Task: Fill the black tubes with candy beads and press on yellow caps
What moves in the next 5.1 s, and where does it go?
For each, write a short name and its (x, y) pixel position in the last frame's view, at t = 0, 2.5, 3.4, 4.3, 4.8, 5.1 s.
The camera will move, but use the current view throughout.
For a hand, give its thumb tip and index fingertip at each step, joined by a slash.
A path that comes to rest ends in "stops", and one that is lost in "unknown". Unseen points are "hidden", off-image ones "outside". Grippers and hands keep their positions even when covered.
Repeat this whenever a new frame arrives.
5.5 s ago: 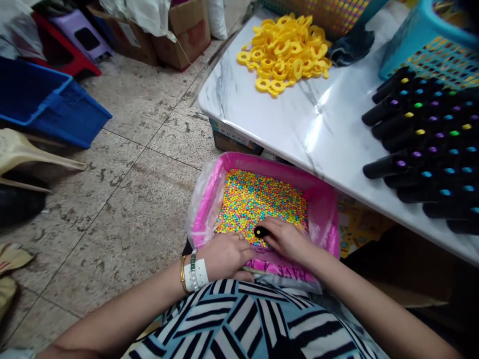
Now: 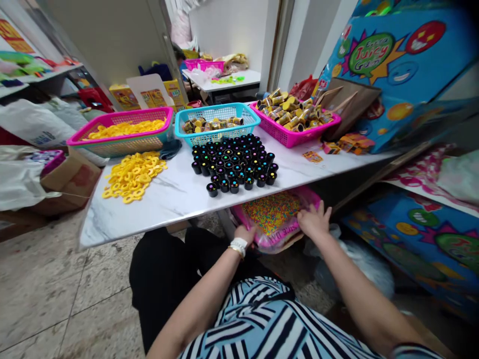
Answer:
black tube: hidden (196, 185) (178, 193) (151, 203) (153, 208) (151, 204)
stack of colorful labels: (312, 157) (311, 151) (323, 151) (219, 175) (174, 193) (176, 198)
left hand: (257, 229)/(255, 230) (199, 190)/(195, 184) (184, 194)/(179, 191) (159, 204)/(154, 199) (158, 209)/(153, 203) (149, 212)/(138, 206)
right hand: (302, 211)/(301, 211) (309, 153)/(315, 155) (322, 144)/(325, 147) (227, 177)/(221, 177) (179, 205)/(173, 196) (184, 218)/(176, 209)

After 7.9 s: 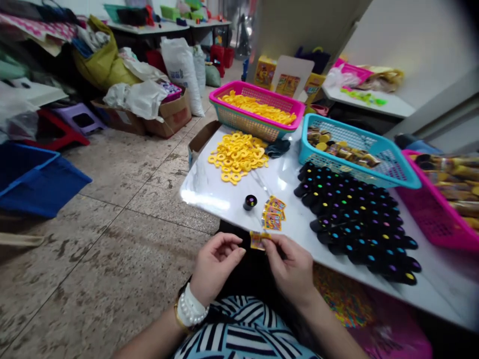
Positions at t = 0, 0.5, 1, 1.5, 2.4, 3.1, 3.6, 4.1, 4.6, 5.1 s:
black tube: (250, 202) (250, 200) (238, 200) (234, 199) (237, 199) (238, 197) (238, 196) (237, 195) (238, 192) (241, 200)
single colorful label: (259, 240) (276, 215) hidden hidden hidden hidden hidden hidden hidden hidden
yellow flip cap: hidden hidden hidden (238, 183) (241, 195) (243, 192) (240, 191) (241, 192) (242, 188) (243, 196)
left hand: (243, 250)/(241, 244) (257, 203)/(255, 189) (247, 203)/(242, 195) (242, 203)/(238, 192) (243, 196)/(237, 197) (243, 188)/(246, 198) (249, 201)/(244, 184) (247, 197)/(246, 189) (244, 194)/(246, 185) (248, 198)/(243, 199)
right hand: (267, 241)/(262, 241) (277, 219)/(280, 202) (256, 179)/(253, 170) (240, 184)/(242, 179) (237, 196)/(233, 186) (240, 189)/(236, 188) (241, 183)/(247, 185) (243, 187)/(252, 189) stops

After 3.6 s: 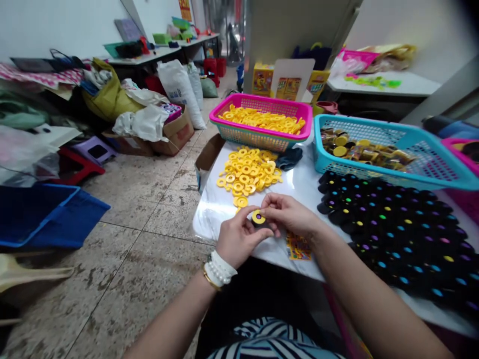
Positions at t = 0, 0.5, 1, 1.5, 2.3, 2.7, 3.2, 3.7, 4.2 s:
black tube: (256, 221) (254, 220) (256, 217) (258, 225) (261, 221) (282, 195) (281, 190) stops
yellow flip cap: (258, 216) (258, 217) (259, 213) (261, 222) (263, 217) (280, 191) (283, 185) stops
yellow flip cap: (240, 201) (240, 201) (240, 201) (240, 201) (240, 201) (245, 206) (243, 203) (392, 331) (379, 355)
left hand: (271, 230)/(262, 209) (267, 224)/(264, 215) (264, 222)/(264, 211) (269, 226)/(263, 227) (261, 225)/(258, 226) (248, 213)/(245, 203) (243, 206)/(242, 202) (352, 284)/(346, 285) (352, 251)/(358, 239)
right hand: (259, 213)/(265, 212) (261, 217)/(271, 216) (261, 216)/(271, 216) (258, 219)/(268, 216) (260, 226)/(256, 221) (276, 194)/(276, 185) (314, 278)/(304, 268) (366, 317)/(369, 329) (367, 351)/outside

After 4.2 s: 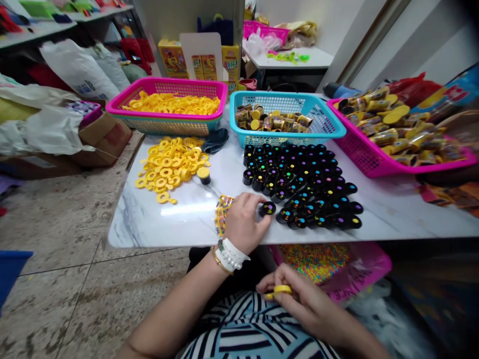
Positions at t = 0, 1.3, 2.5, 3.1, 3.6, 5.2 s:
yellow flip cap: (281, 290) (250, 236) (249, 237) (250, 241) (199, 206) (199, 204)
black tube: (267, 208) (245, 240) (245, 243) (248, 246) (198, 212) (201, 208)
black tube: hidden hidden hidden hidden (282, 218) (181, 237)
left hand: (265, 214)/(266, 203) (250, 241)/(250, 235) (253, 244)/(253, 229) (257, 250)/(251, 233) (208, 215)/(199, 204) (192, 242)/(185, 227)
right hand: (275, 291)/(279, 297) (252, 232)/(260, 234) (267, 230)/(257, 226) (249, 235)/(254, 232) (287, 234)/(296, 214) (195, 236)/(181, 219)

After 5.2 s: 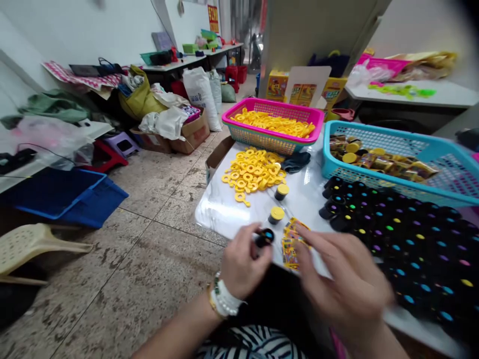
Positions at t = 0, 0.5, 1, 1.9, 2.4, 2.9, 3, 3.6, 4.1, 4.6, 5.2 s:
black tube: (263, 237) (216, 226) (222, 230) (239, 237) (238, 238) (236, 237) (237, 238) (236, 237) (268, 208) (279, 200) (284, 199)
yellow flip cap: (240, 197) (237, 204) (243, 227) (250, 233) (246, 233) (244, 230) (244, 232) (241, 230) (271, 201) (281, 193) (286, 193)
left hand: (265, 247)/(264, 229) (223, 230)/(219, 220) (231, 234)/(228, 223) (245, 230)/(249, 229) (241, 228)/(251, 225) (245, 241)/(247, 224) (245, 240)/(247, 226) (244, 238)/(248, 230) (270, 214)/(267, 202) (289, 212)/(284, 187) (307, 269)/(305, 237)
right hand: (283, 244)/(276, 223) (235, 215)/(242, 213) (245, 232)/(249, 233) (247, 231)/(257, 237) (241, 231)/(251, 231) (251, 233)/(251, 230) (253, 236)/(252, 229) (243, 230)/(249, 230) (374, 333)/(369, 318) (401, 305)/(428, 299) (378, 289)/(398, 290)

